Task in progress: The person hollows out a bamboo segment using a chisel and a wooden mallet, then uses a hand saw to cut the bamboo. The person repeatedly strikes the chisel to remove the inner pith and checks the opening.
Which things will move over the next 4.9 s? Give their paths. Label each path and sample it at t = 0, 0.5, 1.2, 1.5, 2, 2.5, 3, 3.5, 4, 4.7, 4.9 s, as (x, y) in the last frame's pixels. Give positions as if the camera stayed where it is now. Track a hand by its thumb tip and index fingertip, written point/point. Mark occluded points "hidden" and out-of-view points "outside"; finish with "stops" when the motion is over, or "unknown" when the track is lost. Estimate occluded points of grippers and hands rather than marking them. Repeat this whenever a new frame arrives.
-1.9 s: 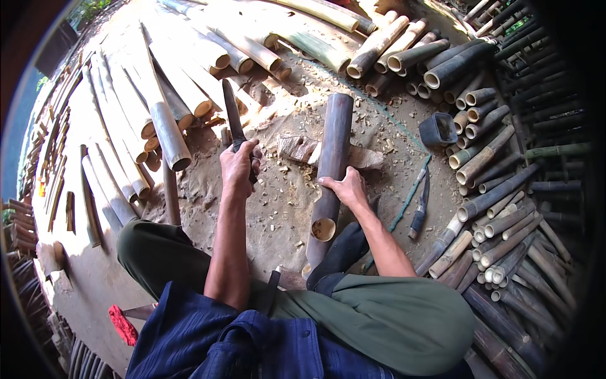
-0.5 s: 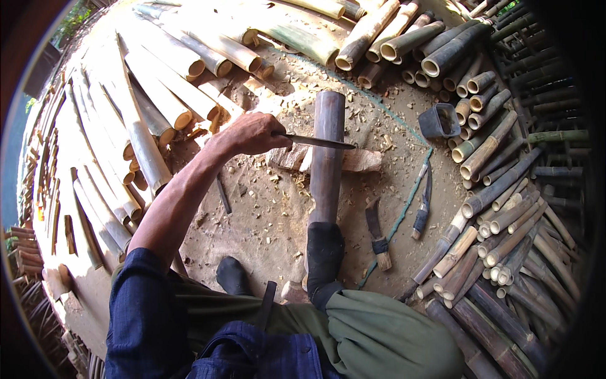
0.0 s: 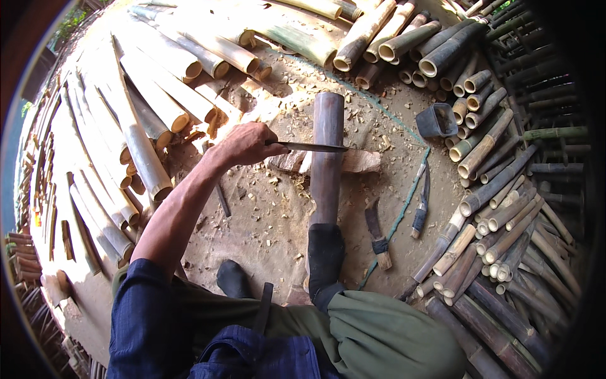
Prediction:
long straight knife: (292, 146) (290, 149) (298, 146) (301, 150) (303, 149) (300, 151) (294, 156) (294, 154) (282, 197) stops
wooden log mallet: hidden hidden (441, 204) (417, 152) (357, 135) (339, 134) (331, 139) (423, 138) (389, 164) (339, 206) (341, 226)
left hand: (284, 152)/(274, 148) (283, 156)/(273, 155) (295, 148)/(270, 149) (296, 152)/(272, 151) (300, 154)/(279, 150) (299, 157)/(276, 153) (296, 163)/(276, 162) (282, 150)/(275, 148) (270, 195)/(265, 191) stops
right hand: (331, 220)/(343, 205) (342, 236)/(355, 220) (430, 243)/(419, 223) (413, 198)/(410, 176) (368, 178)/(378, 153) (361, 175)/(368, 143) (349, 175)/(359, 139) (422, 176)/(410, 167) (390, 201)/(392, 179) (377, 192)/(370, 187) (369, 201)/(366, 196)

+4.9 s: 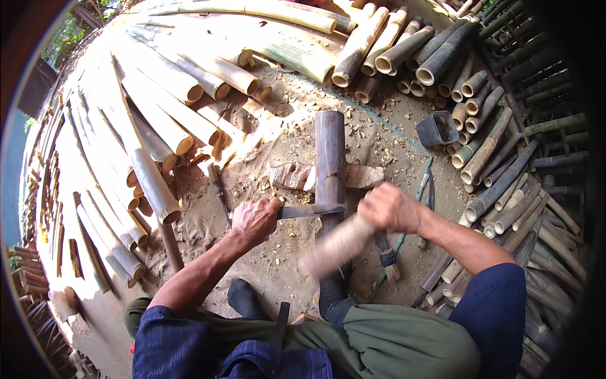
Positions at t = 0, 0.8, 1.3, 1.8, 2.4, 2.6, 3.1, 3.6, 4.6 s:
long straight knife: (288, 212) (282, 208) (286, 205) (282, 204) (286, 197) (286, 204) (294, 162) (289, 169) (293, 169)
wooden log mallet: (345, 241) (315, 286) (339, 214) (328, 294) (369, 113) (394, 125) (397, 150) (393, 119) (408, 50)
left hand: (273, 210)/(268, 210) (266, 205)/(262, 203) (270, 199)/(266, 198) (267, 202)/(264, 200) (269, 195)/(264, 195) (280, 210)/(269, 201) (290, 166)/(268, 170) (284, 178)/(264, 178) (290, 177)/(266, 176)
right hand: (371, 215)/(367, 210) (349, 244)/(343, 238) (376, 204)/(368, 194) (343, 241)/(346, 241) (384, 176)/(386, 134) (412, 171)/(390, 150) (401, 182)/(393, 171) (395, 168)/(399, 134) (369, 118)/(390, 78)

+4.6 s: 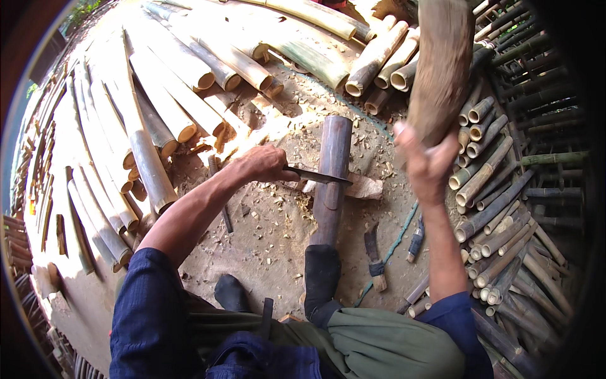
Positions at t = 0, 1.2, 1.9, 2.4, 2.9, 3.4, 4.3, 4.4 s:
long straight knife: (301, 172) (289, 214) (288, 209) (288, 208) (287, 205) (286, 203) (287, 144) (297, 166)
wooden log mallet: (439, 81) (393, 168) (355, 188) (340, 226) (335, 273) (330, 227) (410, 142) (425, 145)
left hand: (297, 180)/(273, 175) (281, 215)/(281, 200) (272, 207)/(269, 206) (270, 203)/(269, 202) (270, 202)/(268, 200) (271, 199)/(268, 196) (289, 160)/(283, 159) (292, 176)/(276, 172)
right hand: (391, 138)/(416, 102) (392, 204)/(390, 185) (367, 228)/(376, 192) (373, 209)/(368, 204) (368, 232)/(360, 224) (367, 216)/(363, 212) (402, 193)/(405, 165) (409, 191)/(407, 167)

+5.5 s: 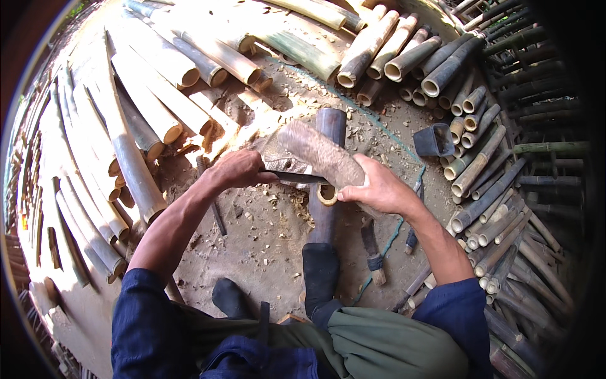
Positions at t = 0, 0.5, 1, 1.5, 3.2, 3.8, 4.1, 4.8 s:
long straight knife: (281, 175) (276, 201) (275, 203) (275, 199) (298, 184) (298, 214) (291, 204) (292, 198)
wooden log mallet: (327, 159) (352, 152) (335, 222) (318, 243) (382, 195) (398, 188) (368, 236) (381, 210)
left hand: (276, 182)/(255, 177) (267, 205)/(262, 191) (259, 201)/(257, 200) (258, 197)/(256, 194) (295, 188)/(276, 189) (290, 213)/(283, 203) (277, 202)/(273, 201) (279, 197)/(274, 196)
right hand: (343, 195)/(352, 168) (359, 186)/(356, 159) (365, 213)/(352, 194) (351, 223)/(343, 212) (389, 227)/(403, 190) (390, 220)/(400, 186) (394, 230)/(391, 201) (412, 206)/(404, 192)

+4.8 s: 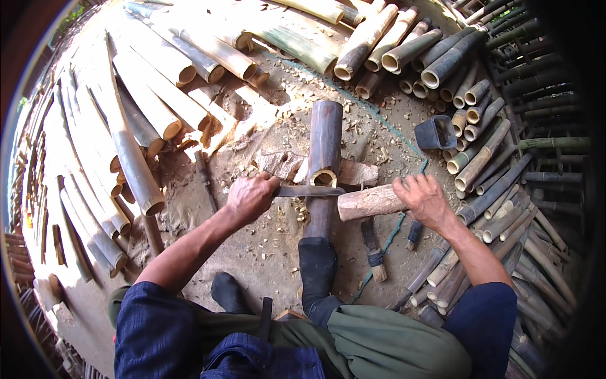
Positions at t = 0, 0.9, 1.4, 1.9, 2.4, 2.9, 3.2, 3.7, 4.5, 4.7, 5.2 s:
long straight knife: (287, 191) (271, 171) (290, 181) (293, 198) (286, 189) (221, 162) (228, 155) (222, 165) stops
wooden log mallet: (377, 201) (338, 161) (365, 156) (388, 178) (368, 228) (363, 259) (347, 263) hidden hidden hidden hidden
curved carving knife with wooden handle: (372, 249) (372, 249) (372, 249) (372, 249) (372, 249) (372, 249) (372, 249) (372, 249) (373, 248) (369, 242) (338, 184)
left hand: (273, 190)/(268, 190) (267, 177)/(250, 174) (288, 189)/(266, 188) (289, 198)/(282, 184) (274, 190)/(285, 169) (228, 177)/(209, 157) (243, 173)/(225, 154) (251, 207)/(246, 200) (278, 176)/(269, 162) (357, 202)/(368, 170) (369, 223)/(394, 197)
right hand: (409, 196)/(400, 182) (344, 202)/(361, 167) (364, 195)/(389, 159) (383, 221)/(408, 186) (397, 231)/(391, 200) (353, 281)/(376, 269) (328, 288)/(348, 279) (330, 285)/(349, 277) (367, 251)/(377, 244) (371, 235)/(365, 233) (357, 193)/(357, 188)

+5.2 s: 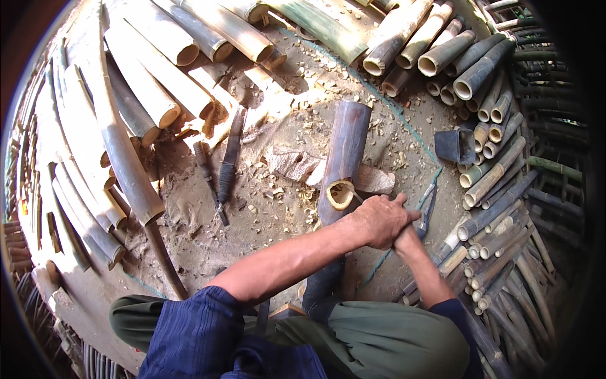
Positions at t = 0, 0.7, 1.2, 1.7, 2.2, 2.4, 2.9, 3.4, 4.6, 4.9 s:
curved carving knife with wooden handle: (364, 202) (360, 217) (356, 218) (343, 242) (319, 231) (345, 249) (325, 243) (339, 247) (397, 234) (321, 245)
left hand: (386, 240)/(414, 217) (397, 230)/(410, 177) (400, 233)/(402, 181) (322, 280)/(324, 231) (276, 246)/(272, 236) (334, 280)/(315, 261) (292, 270)/(285, 252) (325, 279)/(307, 261) (356, 278)/(348, 237) (303, 276)/(293, 261)
right hand: (378, 205)/(378, 197) (383, 220)/(381, 204) (377, 226)/(373, 207) (349, 224)/(333, 228) (333, 217)/(314, 222) (342, 223)/(337, 236) (337, 222)/(321, 230) (338, 231)/(331, 231) (389, 233)/(388, 216) (331, 216)/(323, 226)

